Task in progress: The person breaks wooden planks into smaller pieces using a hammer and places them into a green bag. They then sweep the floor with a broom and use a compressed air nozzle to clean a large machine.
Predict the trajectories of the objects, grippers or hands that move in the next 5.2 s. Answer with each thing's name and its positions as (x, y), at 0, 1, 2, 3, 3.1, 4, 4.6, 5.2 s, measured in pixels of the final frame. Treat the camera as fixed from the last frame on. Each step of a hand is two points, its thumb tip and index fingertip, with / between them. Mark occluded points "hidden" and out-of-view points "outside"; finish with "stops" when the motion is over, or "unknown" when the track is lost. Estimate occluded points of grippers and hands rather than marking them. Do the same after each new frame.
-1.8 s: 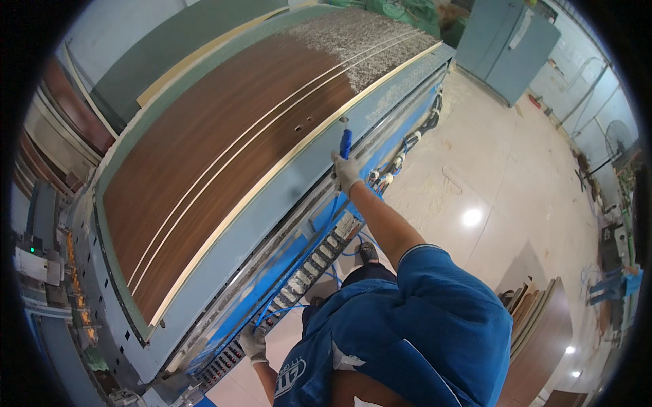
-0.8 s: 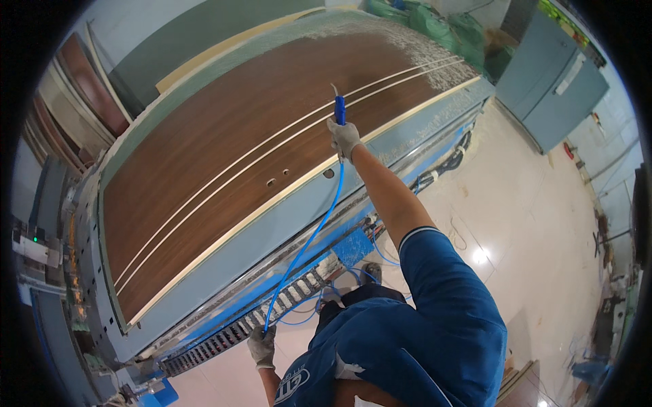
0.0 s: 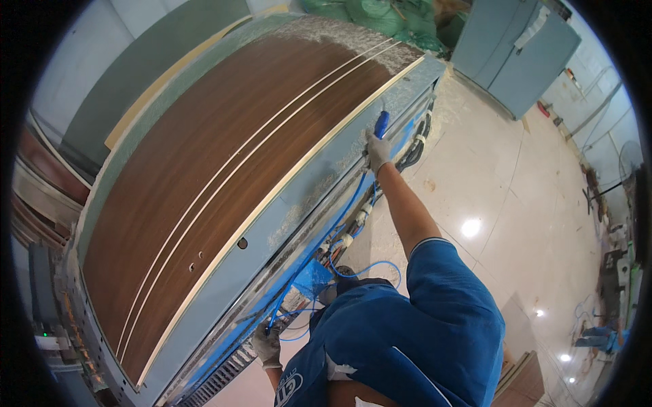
blue compressed air gun: (381, 125) (270, 173) (321, 45) (204, 84) (197, 90) (226, 73) (267, 54) (138, 181)
blue air hose: (318, 247) (288, 298) (302, 147) (203, 167) (197, 169) (196, 161) (221, 156) (146, 275)
left hand: (276, 325)/(269, 326) (270, 361)/(269, 367) (284, 266)/(284, 281) (207, 244)/(198, 245) (208, 244)/(198, 245) (211, 249)/(203, 251) (210, 248)/(200, 243) (164, 340)/(159, 341)
right hand: (367, 127)/(367, 141) (264, 187)/(274, 199) (310, 52)/(316, 59) (201, 91)/(208, 95) (194, 98)/(201, 101) (217, 83)/(221, 91) (255, 61)/(259, 67) (134, 187)/(141, 189)

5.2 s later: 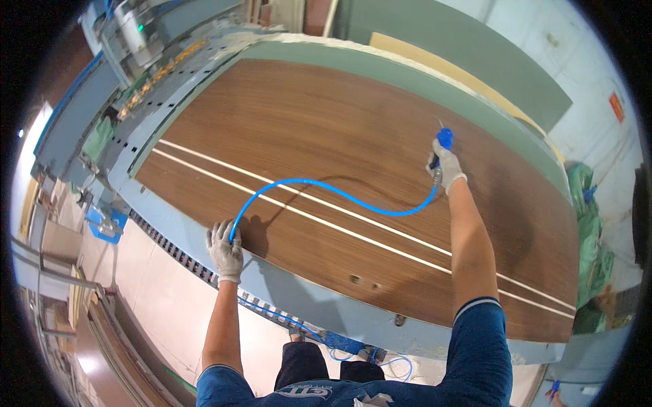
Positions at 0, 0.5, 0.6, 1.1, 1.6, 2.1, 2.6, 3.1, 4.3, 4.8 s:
blue compressed air gun: (443, 141) (266, 109) (234, 137) (265, 268) (383, 372) (262, 357) (169, 277) (146, 189) (204, 401) outside
blue air hose: (331, 189) (233, 178) (213, 203) (252, 367) outside outside (182, 372) (139, 291) (159, 372) (157, 391)
left hand: (241, 232)/(235, 222) (233, 238)/(232, 230) (212, 257)/(212, 251) (214, 351)/(209, 343) (268, 397)/(262, 391) outside/(217, 403) (175, 393)/(176, 389) (137, 336)/(139, 334) (132, 353)/(137, 351) (138, 379)/(142, 377)
right hand: (434, 137)/(433, 147) (258, 119)/(266, 130) (231, 151)/(242, 161) (255, 286)/(258, 295) (369, 379)/(357, 377) (252, 360)/(251, 359) (162, 280)/(171, 295) (140, 192)/(145, 205) outside outside

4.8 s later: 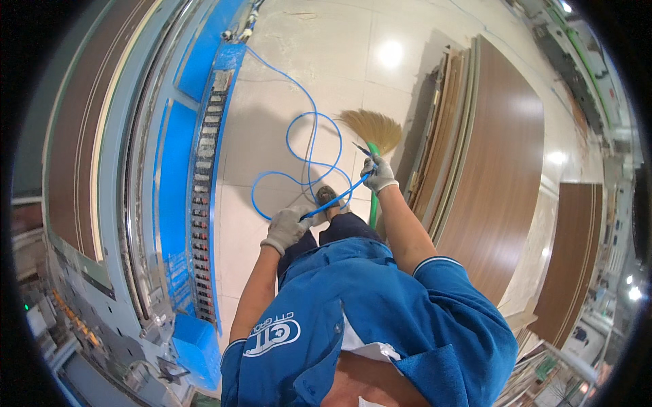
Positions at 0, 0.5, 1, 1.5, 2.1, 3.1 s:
blue compressed air gun: (371, 155) (330, 210) (286, 203) (319, 163) (321, 177) (226, 222)
blue air hose: (336, 199) (303, 240) (284, 239) (293, 257) (314, 249) (257, 269)
left hand: (312, 221)/(307, 217) (267, 262)/(265, 258) (245, 261)/(243, 259) (228, 292)/(222, 291) (265, 293)/(258, 290) (272, 267)/(259, 259)
right hand: (376, 153)/(371, 158) (358, 177)/(351, 186) (337, 169)/(335, 178) (361, 154)/(360, 164) (346, 142)/(348, 149) (216, 193)/(220, 215)

